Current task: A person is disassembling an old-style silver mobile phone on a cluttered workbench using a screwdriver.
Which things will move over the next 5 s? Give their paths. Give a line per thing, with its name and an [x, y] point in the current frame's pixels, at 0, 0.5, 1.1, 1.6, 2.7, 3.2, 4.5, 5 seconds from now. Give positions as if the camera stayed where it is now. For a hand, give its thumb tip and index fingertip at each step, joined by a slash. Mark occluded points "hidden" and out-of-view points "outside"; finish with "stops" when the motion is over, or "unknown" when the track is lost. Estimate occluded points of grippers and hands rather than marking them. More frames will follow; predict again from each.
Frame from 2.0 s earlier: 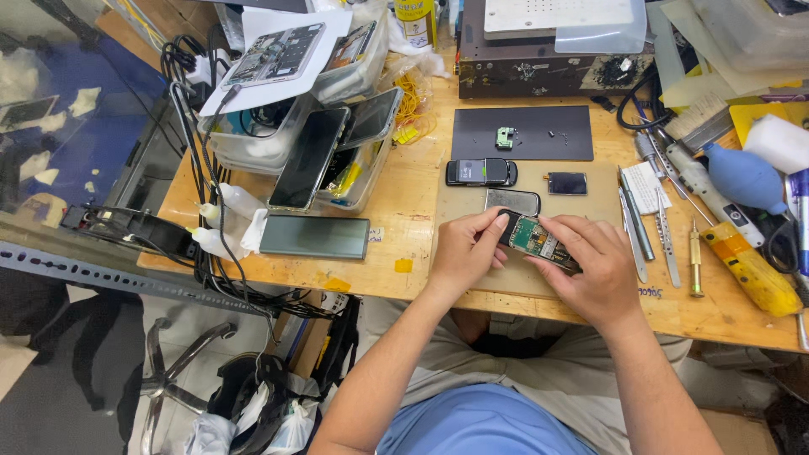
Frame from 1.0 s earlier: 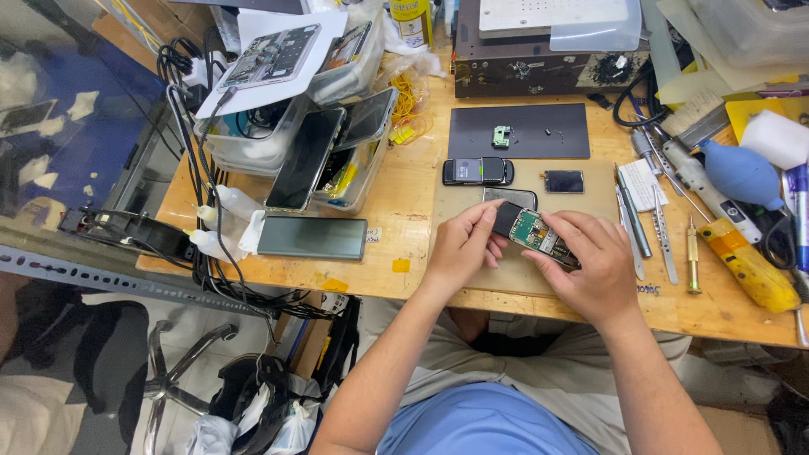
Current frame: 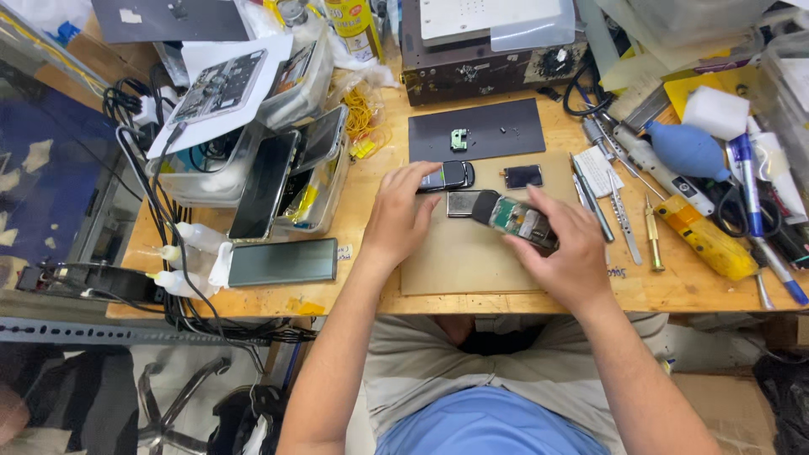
opened silver mobile phone body: [514, 219] [485, 243] stops
small green circuit board: [459, 139] [459, 139] [459, 139] [459, 139] [457, 157] [465, 237] stops
left hand: [436, 197]/[439, 165] [464, 265]/[457, 209] [456, 255]/[438, 221] [406, 206]/[411, 226] [466, 172]/[449, 135] [469, 254]/[454, 211] [475, 258]/[467, 204] [468, 252]/[462, 199]
right hand: [505, 237]/[528, 188] [493, 262]/[489, 213] [498, 254]/[493, 207] [540, 217]/[534, 197] [567, 206]/[557, 196] [559, 207]/[552, 200] [671, 249]/[672, 249] [639, 248]/[648, 234]

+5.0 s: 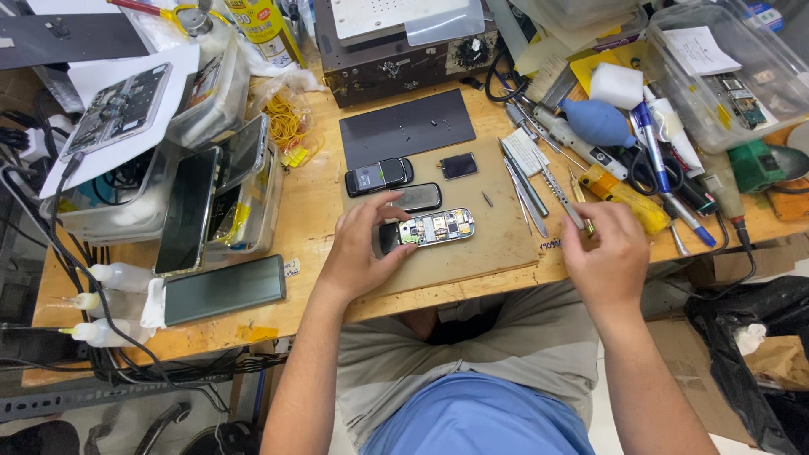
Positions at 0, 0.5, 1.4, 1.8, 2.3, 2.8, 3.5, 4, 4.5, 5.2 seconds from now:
small green circuit board: [408, 233] [409, 234] [402, 234] [400, 235] [401, 234] [400, 228] [394, 226] [371, 204] [368, 201] [327, 188]
grey precision screwdriver: [528, 185] [532, 185] [381, 204] [363, 209] [354, 207] [350, 200] [417, 92] [403, 106] [409, 100] [412, 107]
left hand: [413, 247]/[399, 195] [413, 249]/[398, 198] [410, 250]/[390, 191] [410, 251]/[389, 192] [406, 252]/[386, 191] [409, 246]/[384, 187] [404, 242]/[372, 189] [381, 218]/[340, 176] [379, 218]/[342, 181] [338, 203]/[294, 182]
right hand: [568, 218]/[573, 204] [542, 203]/[546, 184] [427, 190]/[446, 156] [411, 195]/[414, 161] [385, 200]/[375, 164] [378, 200]/[366, 162] [425, 87]/[419, 85] [414, 124]/[411, 119] [416, 113]/[420, 117] [419, 125]/[422, 126]

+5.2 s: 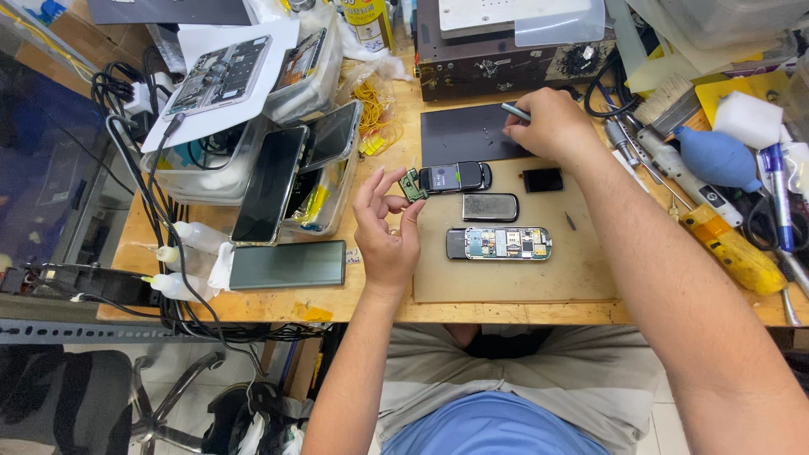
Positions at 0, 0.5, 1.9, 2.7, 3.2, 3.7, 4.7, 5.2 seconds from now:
small green circuit board: [413, 186] [418, 187] [435, 197] [475, 229] [474, 226] [474, 226] [478, 231] [479, 230]
grey precision screwdriver: [522, 115] [582, 99] [587, 187] [652, 233] [642, 233] stops
left hand: [418, 202]/[382, 175] [424, 204]/[387, 176] [440, 211]/[407, 178] [476, 245]/[465, 197] [477, 239]/[461, 190] [476, 240]/[460, 190] [481, 247]/[465, 192] [481, 244]/[465, 190]
right hand: [509, 131]/[511, 132] [554, 111]/[559, 117] [571, 197]/[573, 196] [626, 226]/[636, 225] [625, 230]/[638, 225] [622, 227]/[635, 222] [615, 229]/[609, 230] [609, 230]/[619, 224]

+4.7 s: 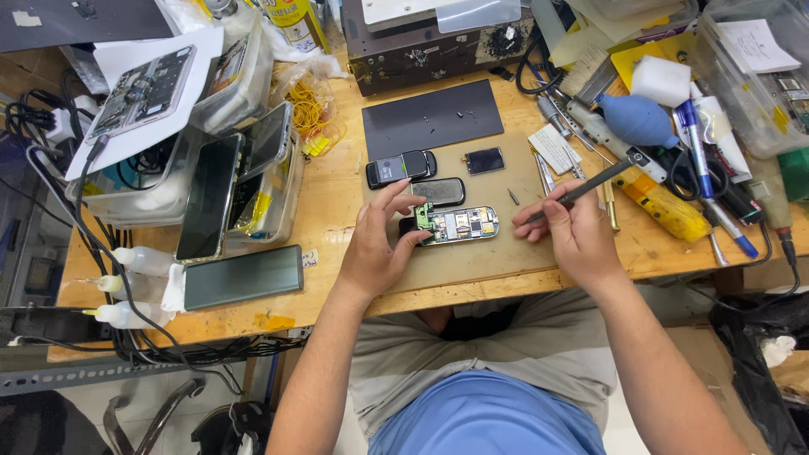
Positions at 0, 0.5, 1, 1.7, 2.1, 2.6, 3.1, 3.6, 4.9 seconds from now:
grey precision screwdriver: [578, 192] [577, 196] [574, 196] [574, 199] [572, 206] [575, 202] [577, 202] [588, 195] [451, 186]
right hand: [550, 199]/[546, 200] [547, 201]/[555, 194] [543, 201]/[550, 195] [541, 205]/[548, 202] [540, 211]/[545, 201] [545, 208]/[552, 200] [547, 208]/[556, 199] [572, 193]/[579, 179] [440, 201]/[474, 151]

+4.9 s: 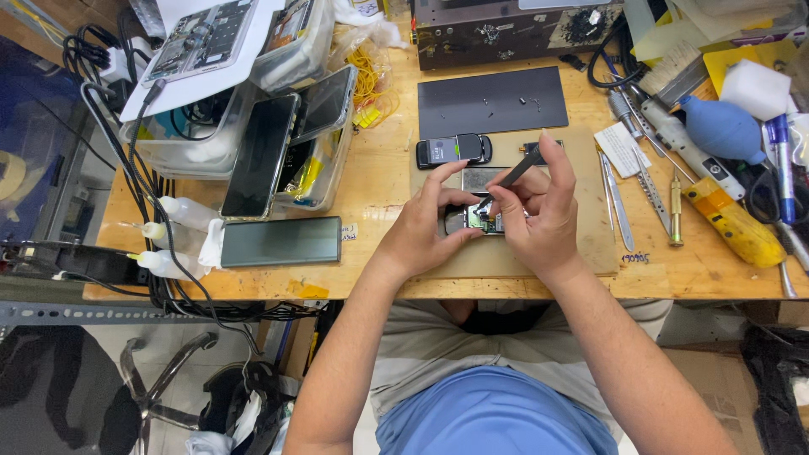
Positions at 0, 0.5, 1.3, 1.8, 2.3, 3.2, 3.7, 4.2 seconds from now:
grey precision screwdriver: [513, 176] [478, 184] [486, 176] [477, 178] [482, 177] [482, 174] [515, 169] [526, 192]
left hand: [480, 235]/[464, 161] [477, 237]/[462, 161] [477, 237]/[458, 159] [476, 238]/[458, 159] [476, 238]/[458, 160] [478, 239]/[461, 161] [479, 239]/[467, 161] [482, 238]/[478, 174]
right hand: [497, 190]/[548, 141] [475, 196]/[480, 156] [472, 186]/[492, 144] [472, 180]/[470, 148] [466, 188]/[477, 140] [480, 176]/[482, 131] [508, 180]/[542, 120] [513, 203]/[562, 154]

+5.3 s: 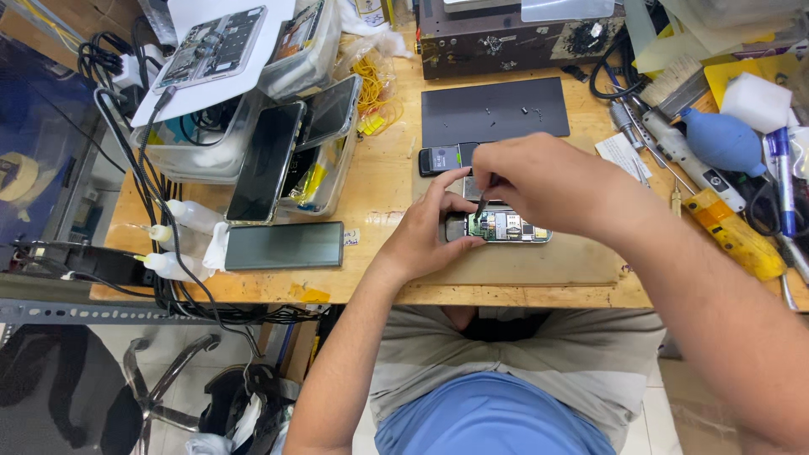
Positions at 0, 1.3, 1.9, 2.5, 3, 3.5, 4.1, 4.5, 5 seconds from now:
grey precision screwdriver: [483, 201] [474, 205] [476, 199] [587, 165] [549, 196] [606, 195] [591, 188] [570, 210] [548, 221]
left hand: [480, 245]/[468, 171] [475, 245]/[459, 169] [478, 248]/[461, 170] [482, 254]/[474, 184] [490, 200]/[491, 204] [483, 247]/[472, 186] [481, 244]/[469, 182] [483, 238]/[482, 198] [486, 237]/[480, 194]
right hand: [497, 189]/[488, 186] [475, 196]/[483, 183] [479, 193]/[490, 179] [591, 168]/[600, 163] [565, 194]/[571, 194] [614, 190]/[618, 186] [616, 178]/[598, 181] [603, 208]/[580, 201] [557, 225]/[542, 215]

